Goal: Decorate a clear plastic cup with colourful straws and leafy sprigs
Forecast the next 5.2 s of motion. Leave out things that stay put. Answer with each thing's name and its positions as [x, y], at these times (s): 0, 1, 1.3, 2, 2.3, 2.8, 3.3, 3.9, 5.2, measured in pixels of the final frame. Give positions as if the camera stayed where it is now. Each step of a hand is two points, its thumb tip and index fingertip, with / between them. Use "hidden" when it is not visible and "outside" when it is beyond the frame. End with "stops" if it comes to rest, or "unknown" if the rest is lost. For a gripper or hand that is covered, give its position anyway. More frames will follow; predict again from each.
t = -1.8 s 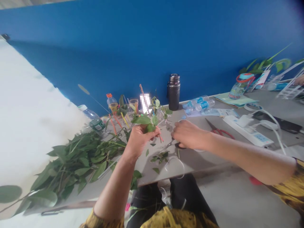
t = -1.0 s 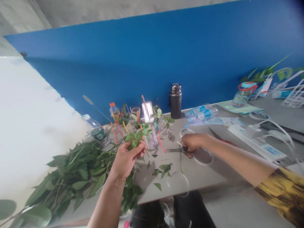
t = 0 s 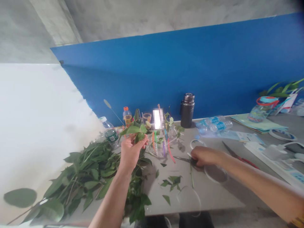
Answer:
short broad-leaved sprig: [136, 131] [139, 134] [150, 132] [175, 128] [173, 127] [172, 128] stops
left hand: [148, 136]/[146, 139] [148, 136]/[146, 138] [160, 137]/[158, 136] [146, 137]/[146, 136] [149, 140]/[148, 138] [147, 140]/[148, 139] unknown
right hand: [200, 166]/[199, 163] [169, 143]/[170, 148] [163, 141]/[162, 144] [169, 133]/[174, 139] [167, 133]/[173, 139] [166, 135]/[173, 141] [167, 134]/[173, 141] [166, 136]/[172, 142] [167, 141]/[168, 146]

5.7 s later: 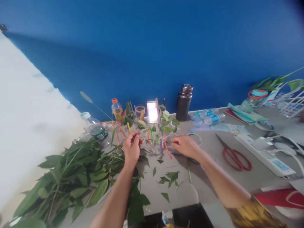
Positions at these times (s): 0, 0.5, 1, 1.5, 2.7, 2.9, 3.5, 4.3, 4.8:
long-stemmed sprig with small leaves: hidden hidden [124, 200] [124, 200] [118, 176] [105, 158] [149, 162] [147, 154] [135, 156]
left hand: [139, 134]/[140, 134] [123, 130]/[129, 133] [95, 133]/[98, 154] [115, 166]/[111, 175] [114, 167]/[113, 168] [115, 158]/[115, 159] [154, 160]/[150, 160] [155, 162]/[153, 169] [149, 161]/[149, 162]
right hand: [174, 143]/[174, 148] [155, 171]/[161, 172] [157, 169]/[162, 171] [157, 170]/[161, 172] [157, 169]/[161, 171] [156, 168]/[159, 170] [155, 167]/[155, 168] [160, 172]/[161, 175] [158, 169]/[156, 171]

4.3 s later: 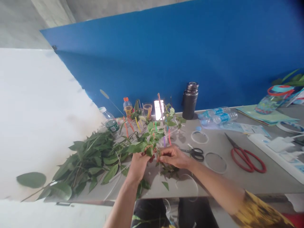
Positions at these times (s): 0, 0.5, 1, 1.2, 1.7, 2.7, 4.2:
long-stemmed sprig with small leaves: [148, 141] [138, 143] [139, 145] [141, 142] [147, 141] [159, 148] [160, 147]
left hand: [156, 152]/[154, 157] [151, 149]/[152, 151] [152, 149]/[150, 149] [155, 149]/[153, 150] [155, 148]/[151, 149] [160, 155]/[156, 156] [164, 153]/[161, 156]
right hand: [160, 159]/[162, 164] [158, 158]/[158, 160] [156, 160]/[155, 161] [157, 163]/[155, 160] [157, 157]/[158, 159] [160, 156]/[162, 155] [166, 151]/[162, 147]

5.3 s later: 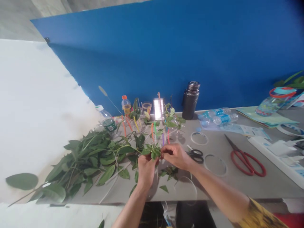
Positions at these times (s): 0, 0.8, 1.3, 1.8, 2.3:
long-stemmed sprig with small leaves: [152, 151] [132, 140] [134, 118] [142, 116] [144, 115]
left hand: [162, 154]/[159, 157] [139, 139]/[136, 138] [144, 122]/[141, 120] [150, 121]/[146, 119] [153, 121]/[148, 118]
right hand: [164, 156]/[162, 159] [159, 156]/[161, 159] [167, 141]/[174, 149] [168, 138]/[177, 147] [168, 139]/[176, 147]

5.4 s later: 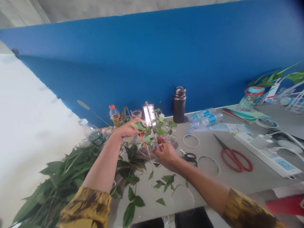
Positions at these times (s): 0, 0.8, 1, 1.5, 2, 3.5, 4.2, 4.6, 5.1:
long-stemmed sprig with small leaves: hidden [148, 135] [148, 137] [149, 141] [147, 142] [134, 153] [140, 158] [145, 164] [161, 139]

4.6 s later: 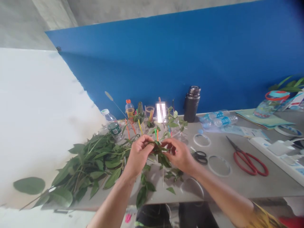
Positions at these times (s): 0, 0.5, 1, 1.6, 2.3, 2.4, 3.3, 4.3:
long-stemmed sprig with small leaves: [160, 153] [175, 132] [178, 125] [166, 123] [172, 123] [174, 124] [171, 124] [164, 130]
clear plastic cup with colourful straws: [164, 137] [164, 137] [164, 143] [162, 144] [162, 143] [162, 143] stops
left hand: [156, 144]/[153, 145] [153, 144]/[153, 144] [159, 145]/[160, 136] [162, 143]/[162, 137] [157, 142]/[157, 138] [156, 141]/[156, 138] [155, 140]/[155, 139] [159, 138]/[159, 139]
right hand: [162, 152]/[159, 148] [173, 134]/[173, 133] [177, 124]/[179, 122] [163, 122]/[166, 123] [175, 120]/[176, 118] [177, 120]/[178, 118] [169, 123]/[168, 122] [162, 129]/[160, 126]

